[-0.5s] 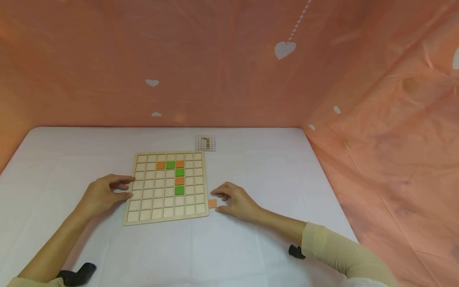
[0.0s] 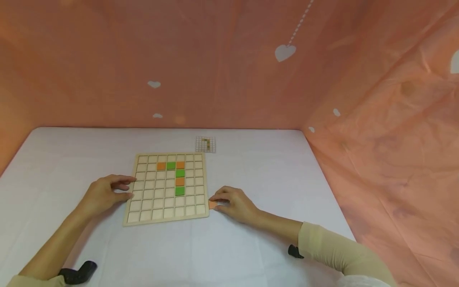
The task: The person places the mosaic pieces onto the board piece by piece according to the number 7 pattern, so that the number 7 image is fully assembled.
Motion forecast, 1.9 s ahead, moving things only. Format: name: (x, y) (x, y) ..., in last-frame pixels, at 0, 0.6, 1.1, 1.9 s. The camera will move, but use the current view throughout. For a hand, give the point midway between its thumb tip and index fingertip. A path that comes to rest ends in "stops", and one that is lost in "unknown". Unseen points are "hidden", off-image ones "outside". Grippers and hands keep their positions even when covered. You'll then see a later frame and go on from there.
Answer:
orange square mosaic tile: (213, 205) (209, 197) (189, 197) (181, 201)
right hand: (209, 206) (205, 198) (185, 198) (176, 203)

